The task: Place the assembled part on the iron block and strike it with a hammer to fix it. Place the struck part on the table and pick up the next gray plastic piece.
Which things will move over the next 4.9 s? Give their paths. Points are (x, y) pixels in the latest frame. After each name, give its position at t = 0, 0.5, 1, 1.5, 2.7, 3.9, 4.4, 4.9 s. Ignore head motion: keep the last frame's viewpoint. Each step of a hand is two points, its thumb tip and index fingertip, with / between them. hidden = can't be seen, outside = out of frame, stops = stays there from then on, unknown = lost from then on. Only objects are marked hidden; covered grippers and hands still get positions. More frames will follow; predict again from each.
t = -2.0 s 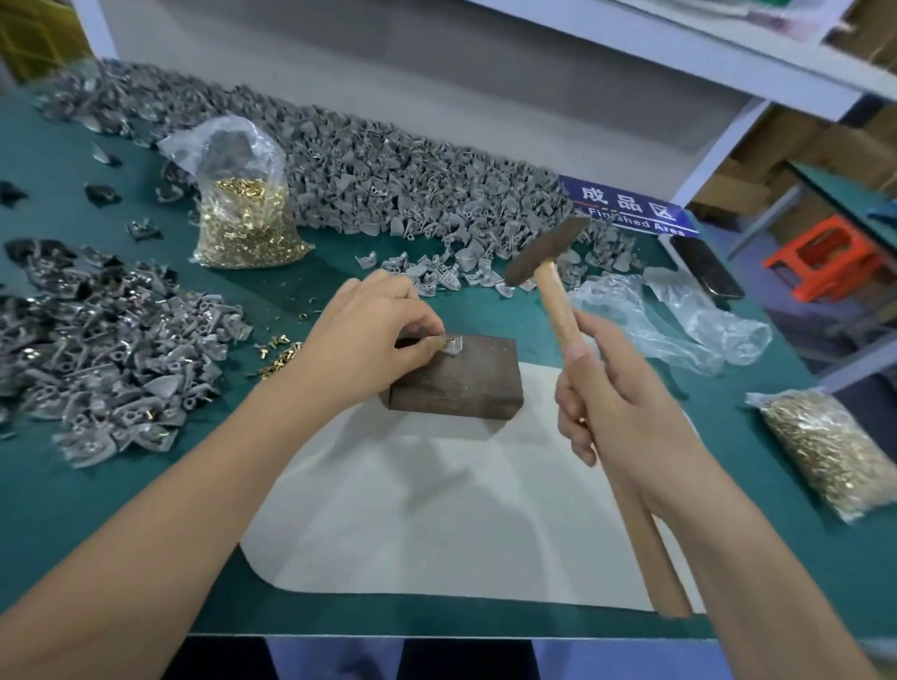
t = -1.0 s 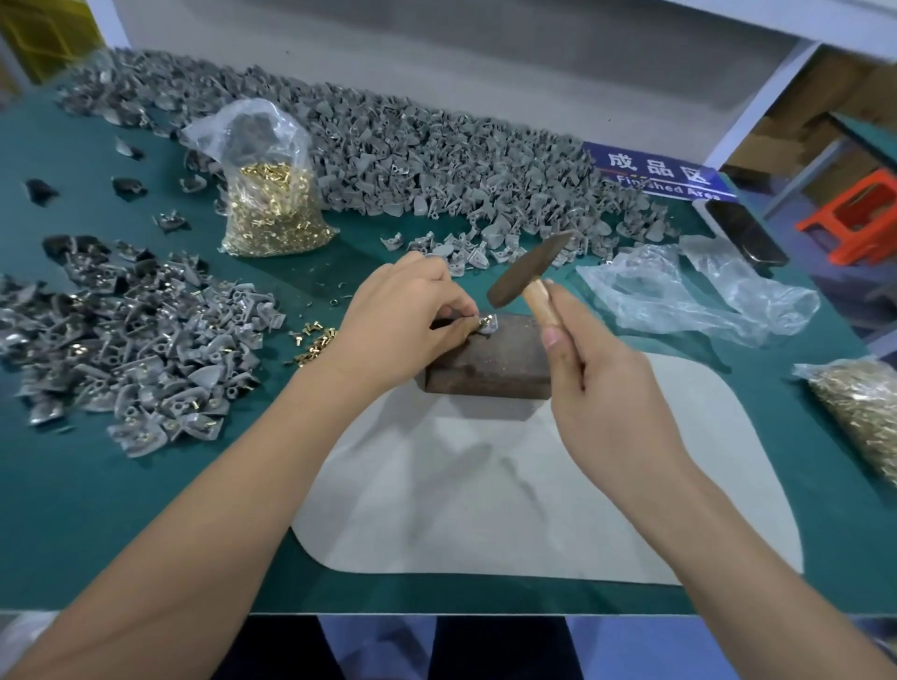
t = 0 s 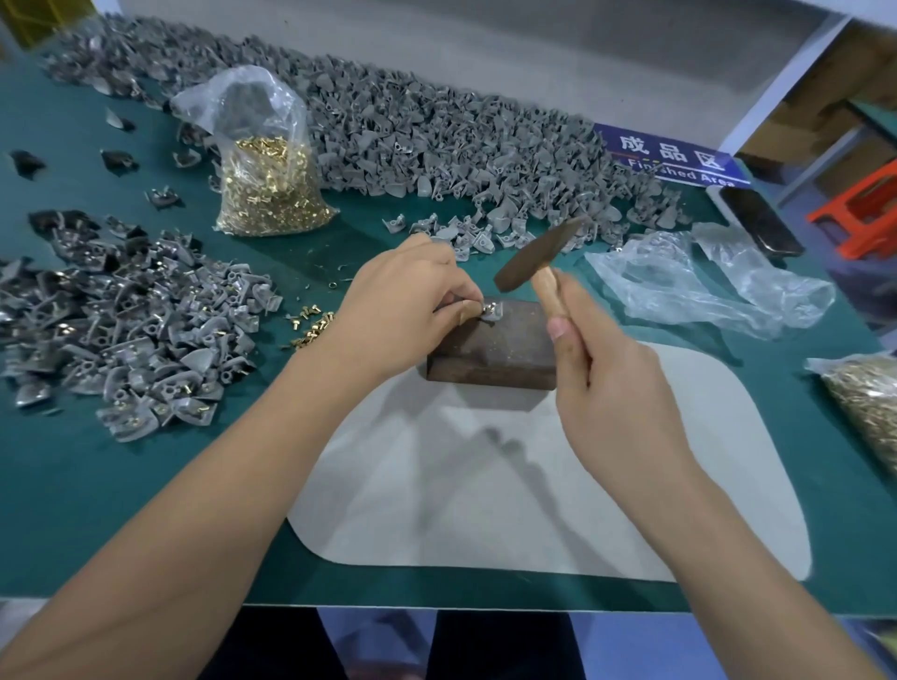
wooden-handled hammer: (593, 386) (593, 393) (597, 386) (604, 383) (603, 375) (636, 375) (630, 395) (630, 395)
gray plastic piece: (491, 311) (488, 311) (490, 310) (489, 309) (491, 308) (320, 299) hidden hidden
left hand: (481, 300)/(485, 298) (477, 301)/(482, 297) (479, 300)/(483, 296) (478, 299)/(478, 295) (478, 298)/(480, 296) (311, 304)/(301, 309) (170, 316)/(164, 322) (215, 287)/(210, 295)
right hand: (567, 319)/(552, 270) (557, 331)/(541, 284) (561, 323)/(545, 276) (562, 319)/(546, 274) (566, 313)/(552, 262) (585, 298)/(577, 286) (271, 336)/(271, 339) (280, 325)/(290, 332)

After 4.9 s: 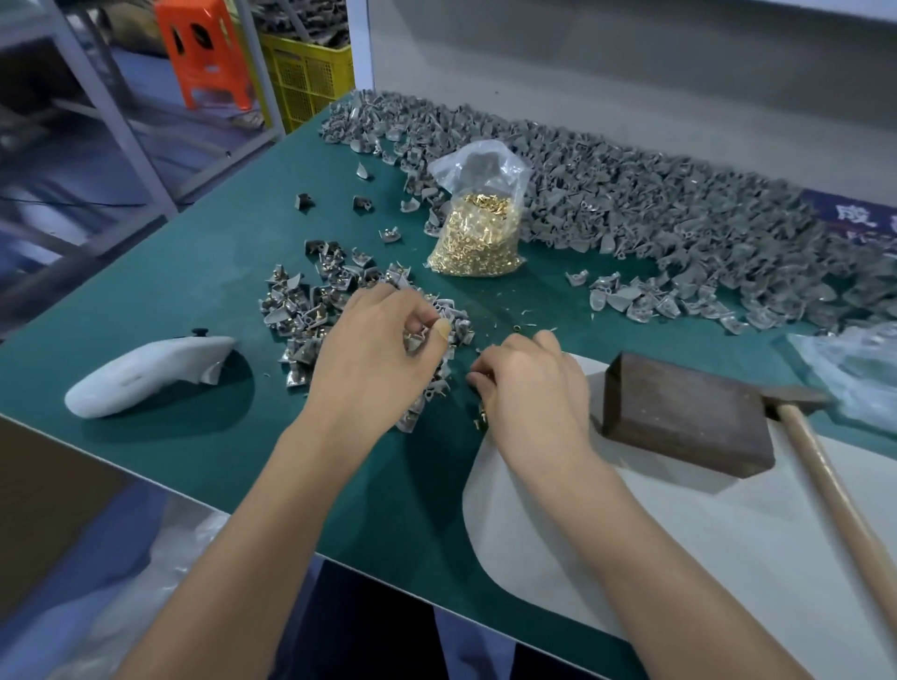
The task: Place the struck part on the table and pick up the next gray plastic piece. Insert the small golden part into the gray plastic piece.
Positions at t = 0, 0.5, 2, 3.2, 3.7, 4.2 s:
gray plastic piece: hidden hidden hidden (688, 313) (687, 322) (702, 335)
left hand: (442, 320)/(436, 326) (582, 302)/(577, 308) (430, 336)/(434, 311) (678, 319)/(690, 300) (680, 328)/(681, 315) (690, 339)/(700, 324)
right hand: (475, 357)/(477, 364) (628, 302)/(627, 309) (466, 350)/(467, 348) (710, 325)/(709, 309) (705, 329)/(702, 325) (716, 341)/(712, 336)

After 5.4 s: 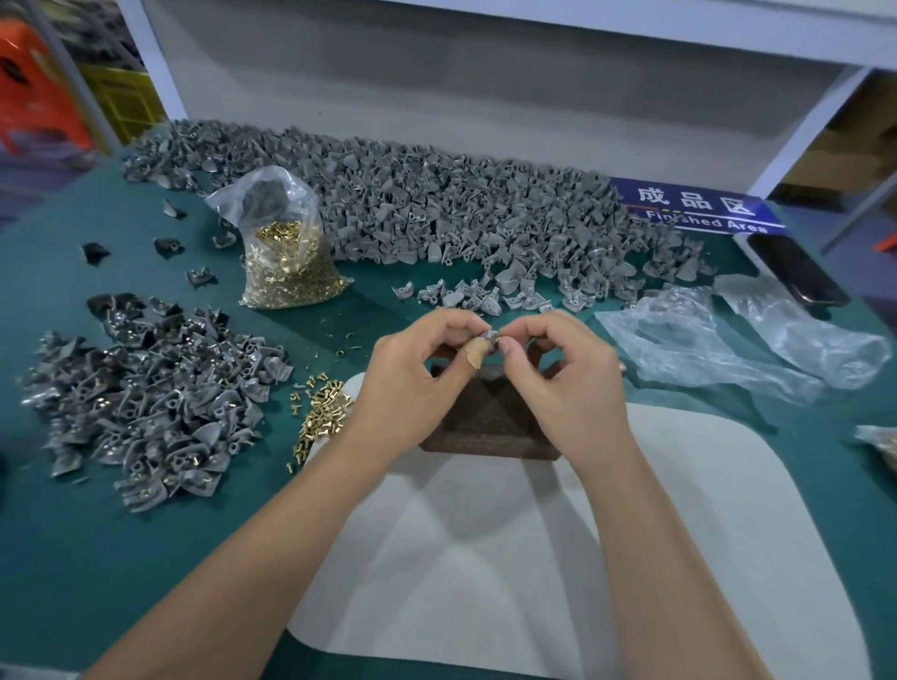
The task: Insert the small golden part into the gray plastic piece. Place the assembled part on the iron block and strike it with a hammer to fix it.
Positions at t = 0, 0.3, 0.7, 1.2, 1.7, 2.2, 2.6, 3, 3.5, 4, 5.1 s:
wooden-handled hammer: hidden hidden hidden hidden hidden hidden hidden (641, 469) (645, 477) (593, 492) (592, 481)
gray plastic piece: (492, 339) (494, 341) (494, 353) (493, 350) (492, 344) (491, 340) (500, 345) (503, 381) stops
small golden rivet: hidden hidden hidden hidden (494, 345) (497, 338) (501, 342) (506, 377) hidden hidden hidden
left hand: (483, 344)/(486, 329) (485, 347)/(490, 333) (485, 353)/(490, 340) (481, 350)/(486, 339) (482, 347)/(488, 337) (485, 340)/(483, 328) (490, 346)/(493, 334) (497, 377)/(501, 374) (490, 376)/(490, 373) (490, 372)/(493, 368) (482, 370)/(483, 366)
right hand: (507, 342)/(504, 338) (510, 344)/(508, 342) (512, 352)/(509, 351) (507, 349)/(497, 348) (506, 348)/(497, 345) (511, 341)/(500, 330) (541, 331)/(526, 319) (601, 439)/(627, 437) (606, 395)/(562, 396) (580, 413)/(533, 404) (573, 411)/(529, 396)

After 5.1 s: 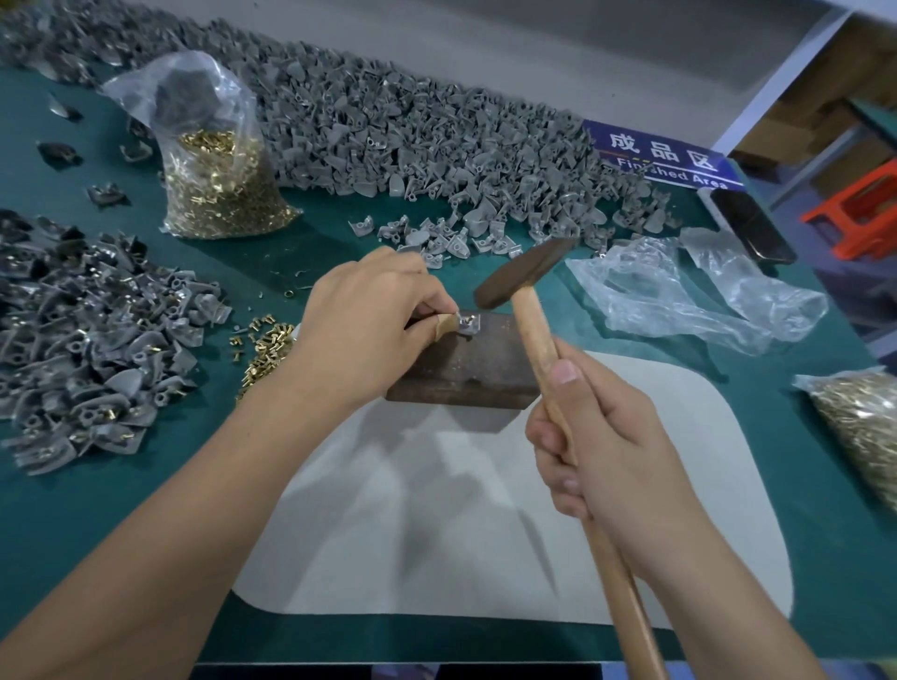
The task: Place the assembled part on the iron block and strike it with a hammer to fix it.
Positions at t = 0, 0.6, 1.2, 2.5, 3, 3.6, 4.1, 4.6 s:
wooden-handled hammer: (572, 428) (567, 429) (617, 383) (607, 389) (608, 388) (614, 398) (619, 434) (544, 441)
right hand: (553, 356)/(508, 339) (559, 350)/(514, 341) (558, 324)/(552, 339) (567, 333)/(554, 317) (552, 336)/(543, 319) (557, 336)/(545, 330) (596, 348)/(577, 359) (572, 326)/(553, 336)

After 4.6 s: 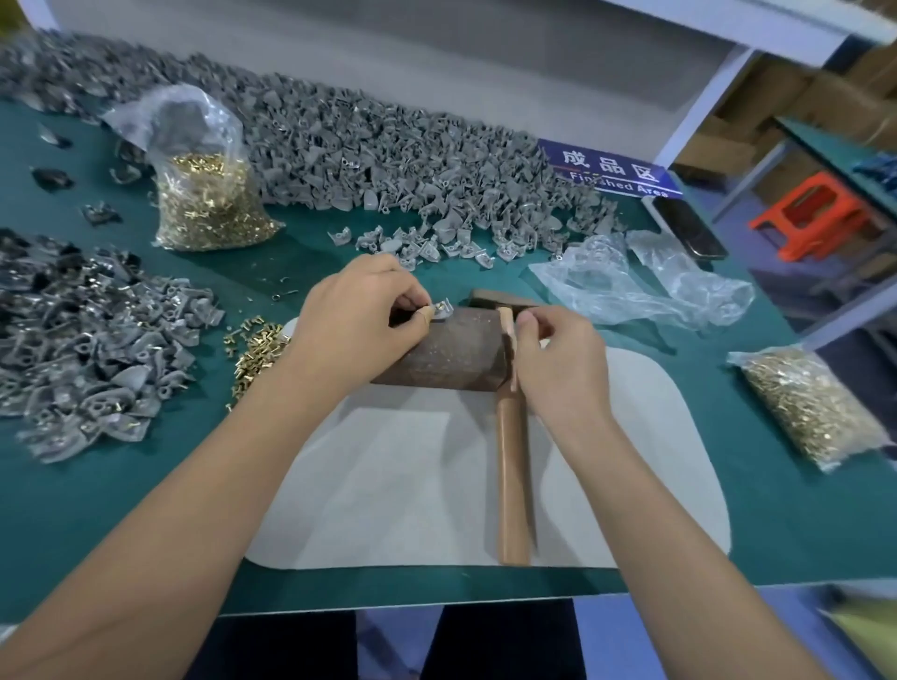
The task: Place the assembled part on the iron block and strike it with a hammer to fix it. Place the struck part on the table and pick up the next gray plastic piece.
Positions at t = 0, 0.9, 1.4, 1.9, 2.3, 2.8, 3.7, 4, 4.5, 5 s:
handful of gray plastic pieces: (421, 244) (421, 244) (421, 244) (421, 244) (421, 244) (429, 236) (441, 236) (428, 246) (450, 261) (440, 288)
left hand: (427, 305)/(428, 305) (99, 325)/(84, 321) (106, 321)/(100, 325) (249, 277)/(246, 280) (354, 239)/(346, 227) (426, 231)/(401, 212) (459, 251)/(468, 221) (420, 211)/(412, 183) (457, 253)/(455, 236) (518, 252)/(529, 241)
right hand: (531, 314)/(516, 324) (229, 376)/(229, 380) (222, 393)/(238, 403) (343, 313)/(342, 314) (411, 282)/(415, 278) (427, 262)/(431, 260) (459, 265)/(462, 266) (460, 265)/(462, 268) (485, 257)/(486, 256) (546, 253)/(546, 251)

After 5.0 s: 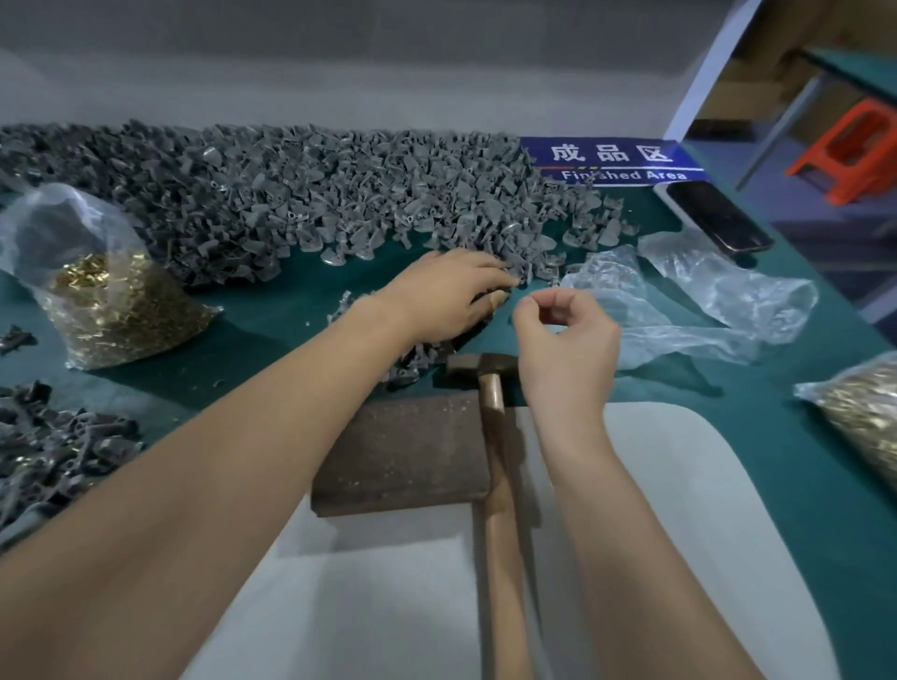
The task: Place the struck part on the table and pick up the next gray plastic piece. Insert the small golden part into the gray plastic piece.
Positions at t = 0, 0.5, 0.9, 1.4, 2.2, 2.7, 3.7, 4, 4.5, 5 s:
gray plastic piece: hidden hidden hidden hidden hidden hidden (307, 373) (380, 351) (382, 361) (386, 373)
handful of gray plastic pieces: (413, 351) (386, 359) (349, 343) stops
left hand: (502, 292)/(516, 273) (391, 314)/(410, 295) (304, 417)/(307, 374) (291, 376)/(293, 372) (280, 360)/(277, 361) (95, 404)/(65, 422) (283, 381)/(296, 350) (366, 351)/(368, 331) (372, 370)/(372, 348) (376, 378)/(378, 361)
right hand: (530, 299)/(529, 299) (474, 307)/(471, 309) (428, 334)/(411, 323) (429, 335)/(417, 332) (434, 350)/(412, 354) (236, 442)/(223, 451) (344, 345)/(338, 353) (404, 350)/(395, 344) (406, 360)/(401, 358) (403, 365)/(394, 365)

